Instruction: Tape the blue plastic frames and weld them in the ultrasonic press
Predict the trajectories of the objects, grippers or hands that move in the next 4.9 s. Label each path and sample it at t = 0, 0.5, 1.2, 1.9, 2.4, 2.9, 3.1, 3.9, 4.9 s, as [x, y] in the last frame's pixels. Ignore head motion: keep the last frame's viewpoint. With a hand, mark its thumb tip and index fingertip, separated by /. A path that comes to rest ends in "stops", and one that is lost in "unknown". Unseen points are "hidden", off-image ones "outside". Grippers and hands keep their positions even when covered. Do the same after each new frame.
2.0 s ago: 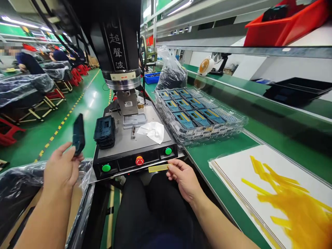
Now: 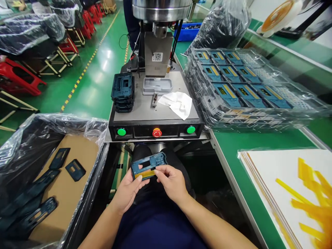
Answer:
blue plastic frame: [149, 166] [146, 167] [152, 141] [157, 79] [155, 80] [153, 81] [152, 79] [167, 65] [167, 65]
yellow tape strip: [146, 174] [143, 173] [151, 148] [157, 81] [155, 84] [153, 86] [152, 84] [155, 82] hidden
left hand: [141, 174]/[141, 166] [142, 175]/[138, 169] [123, 165]/[121, 160] [108, 163]/[98, 155] [108, 163]/[99, 155] [108, 162]/[98, 155] [107, 163]/[98, 155] [124, 157]/[115, 145] [140, 178]/[139, 163]
right hand: [156, 170]/[155, 169] [166, 164]/[164, 160] [169, 152]/[163, 132] [165, 88]/[166, 76] [164, 89]/[162, 80] [159, 85]/[160, 80] [157, 86]/[158, 84] [176, 139]/[187, 127] [150, 182]/[145, 181]

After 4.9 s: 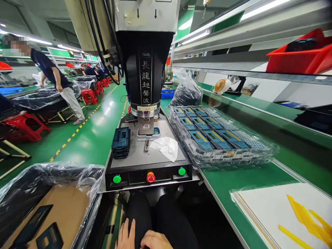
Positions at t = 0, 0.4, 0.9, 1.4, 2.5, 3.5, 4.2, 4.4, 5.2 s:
blue plastic frame: [155, 131] [155, 131] [151, 133] [142, 131] [141, 131] [142, 131] [139, 134] [126, 162] [129, 241]
yellow tape strip: hidden hidden hidden [144, 133] [143, 133] [143, 133] [142, 136] [135, 165] [136, 236]
left hand: [132, 246]/[132, 220] [137, 242]/[133, 218] [141, 240]/[133, 217] [131, 230]/[134, 216] [131, 232]/[133, 217] [128, 234]/[134, 217] [128, 234]/[133, 216] [132, 233]/[124, 212] [130, 231]/[131, 240]
right hand: outside [152, 190]/[147, 190] [153, 139]/[154, 136] [149, 134]/[151, 133] [148, 133]/[149, 135] [147, 134]/[149, 135] [146, 138]/[148, 139] [147, 166]/[146, 165] [147, 230]/[147, 232]

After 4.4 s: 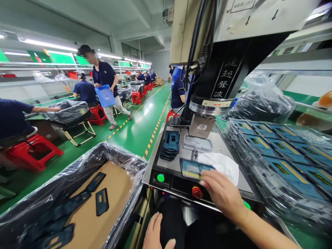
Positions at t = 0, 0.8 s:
blue plastic frame: [197, 171] outside
yellow tape strip: [192, 175] outside
left hand: [167, 241]/[160, 214] [172, 239]/[171, 248]
right hand: [203, 182]/[200, 180] outside

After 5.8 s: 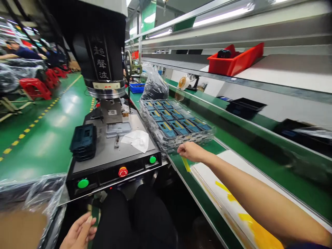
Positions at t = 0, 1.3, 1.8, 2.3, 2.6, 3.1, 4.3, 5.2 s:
blue plastic frame: [83, 137] [75, 186] [115, 224] [125, 221] [126, 221] [128, 223] [127, 230] [123, 232]
yellow tape strip: [185, 163] [136, 183] [127, 198] [124, 207] [124, 210] [125, 211] [122, 218] [118, 218]
left hand: [93, 219]/[90, 215] [85, 201]/[61, 187] outside/[103, 222] [120, 246]/[114, 215] [121, 245]/[116, 213] [124, 247]/[115, 215] [120, 226]/[121, 223] [119, 227]/[122, 223]
right hand: [183, 154]/[178, 154] [141, 172]/[142, 170] [132, 187]/[133, 184] [130, 194]/[130, 192] [131, 196]/[130, 197] [131, 198]/[129, 196] [130, 201]/[128, 199] [132, 205]/[126, 207]

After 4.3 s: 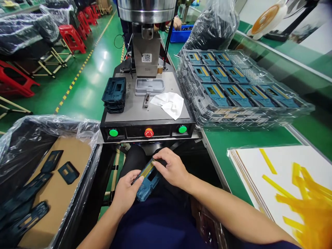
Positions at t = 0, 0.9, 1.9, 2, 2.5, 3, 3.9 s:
blue plastic frame: [148, 180] [145, 180] [147, 175] [147, 175] [147, 175] [147, 176] [149, 173]
right hand: [155, 162]/[154, 159] [156, 164]/[150, 164] [148, 171]/[145, 172] [148, 171]/[145, 171] [148, 171]/[146, 175] [147, 172]/[147, 176] [151, 162]/[148, 163]

